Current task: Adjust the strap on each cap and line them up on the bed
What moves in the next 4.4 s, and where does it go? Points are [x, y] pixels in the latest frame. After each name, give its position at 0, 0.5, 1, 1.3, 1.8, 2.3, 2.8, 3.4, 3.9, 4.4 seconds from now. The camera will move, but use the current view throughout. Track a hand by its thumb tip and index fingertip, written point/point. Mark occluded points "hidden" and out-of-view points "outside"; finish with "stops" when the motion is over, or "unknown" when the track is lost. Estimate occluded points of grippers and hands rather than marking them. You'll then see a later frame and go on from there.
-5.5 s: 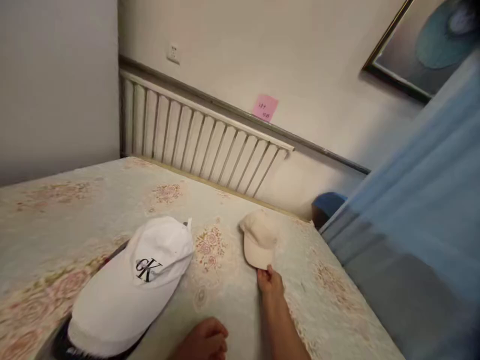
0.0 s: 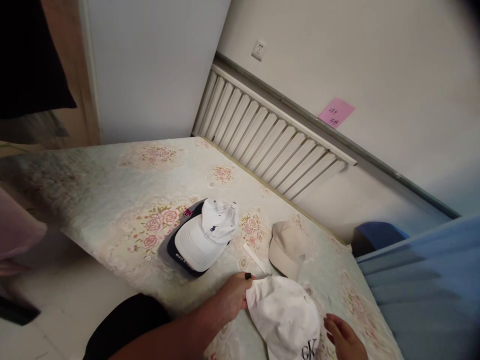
white CK baseball cap: [285, 318] [278, 319] [280, 322] [292, 322] [299, 330] [293, 332] [290, 334] [285, 334] stops
left hand: [257, 286]/[257, 281] [253, 270]/[256, 280] [257, 284]/[257, 279] [264, 281]/[264, 277] [264, 282]/[266, 276] [263, 286]/[265, 276] [266, 280]/[262, 283] [258, 287]/[259, 291] [257, 287]/[255, 292] [259, 284]/[255, 289]

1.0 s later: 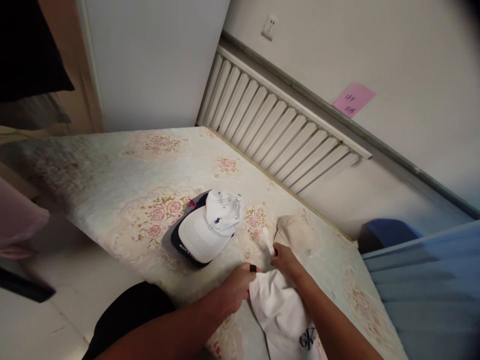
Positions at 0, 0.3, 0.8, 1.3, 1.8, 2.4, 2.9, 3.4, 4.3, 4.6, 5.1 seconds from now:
white CK baseball cap: [283, 316] [297, 318] [305, 328] [298, 329] [295, 330] [289, 330] [289, 330] [289, 331] [297, 334] stops
left hand: [261, 278]/[261, 273] [268, 276]/[268, 271] [269, 277]/[270, 271] [267, 281]/[270, 270] [270, 275]/[266, 278] [262, 281]/[263, 285] [261, 281]/[259, 285] [263, 279]/[259, 283] [273, 274]/[273, 270] [273, 278]/[274, 269] [274, 279]/[273, 269]
right hand: [275, 260]/[272, 258] [299, 250]/[293, 250] [294, 259]/[291, 256] [296, 255]/[292, 255] [298, 252]/[295, 251] [297, 250]/[294, 248] [299, 250]/[296, 247] [301, 248]/[298, 246] [288, 266]/[284, 261] [289, 259]/[290, 261] [289, 257]/[291, 261]

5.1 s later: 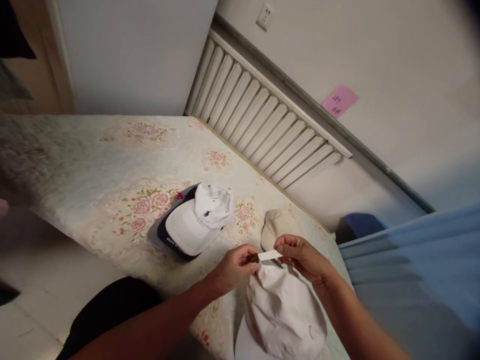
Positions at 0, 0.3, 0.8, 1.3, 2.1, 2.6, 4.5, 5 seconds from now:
white CK baseball cap: [283, 314] [282, 315] [282, 315] [280, 315] [278, 314] [280, 316] [284, 308] [289, 303]
left hand: [262, 268]/[261, 259] [262, 268]/[262, 260] [261, 266]/[260, 261] [261, 264]/[259, 261] [259, 262]/[258, 260] [254, 250]/[253, 256] [259, 275]/[255, 274] [259, 283]/[253, 279]
right hand: [276, 247]/[278, 251] [275, 247]/[277, 250] [274, 245]/[274, 249] [265, 251]/[265, 252] [265, 257]/[263, 256] [265, 257]/[264, 257] unknown

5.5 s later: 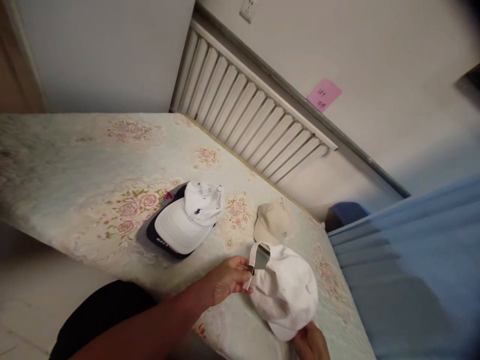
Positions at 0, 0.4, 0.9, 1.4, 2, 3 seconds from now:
left hand: [253, 279]/[255, 269] [259, 307]/[266, 292] [257, 300]/[261, 290] [260, 294]/[262, 288] [260, 304]/[262, 300] [257, 275]/[258, 270]
right hand: [298, 310]/[296, 304] [303, 309]/[303, 303] [295, 337]/[294, 338] [263, 315]/[263, 317] [258, 314]/[256, 309] [290, 346]/[289, 341]

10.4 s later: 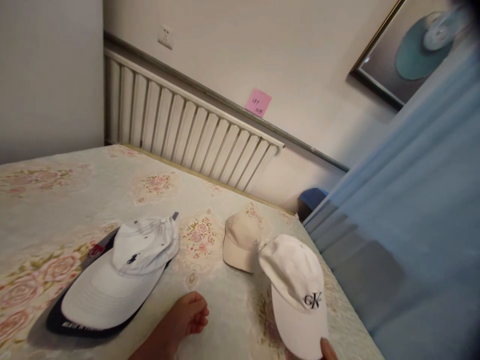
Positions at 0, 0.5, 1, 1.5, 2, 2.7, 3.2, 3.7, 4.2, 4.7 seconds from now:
white CK baseball cap: hidden [288, 232] [277, 244] [277, 246] stops

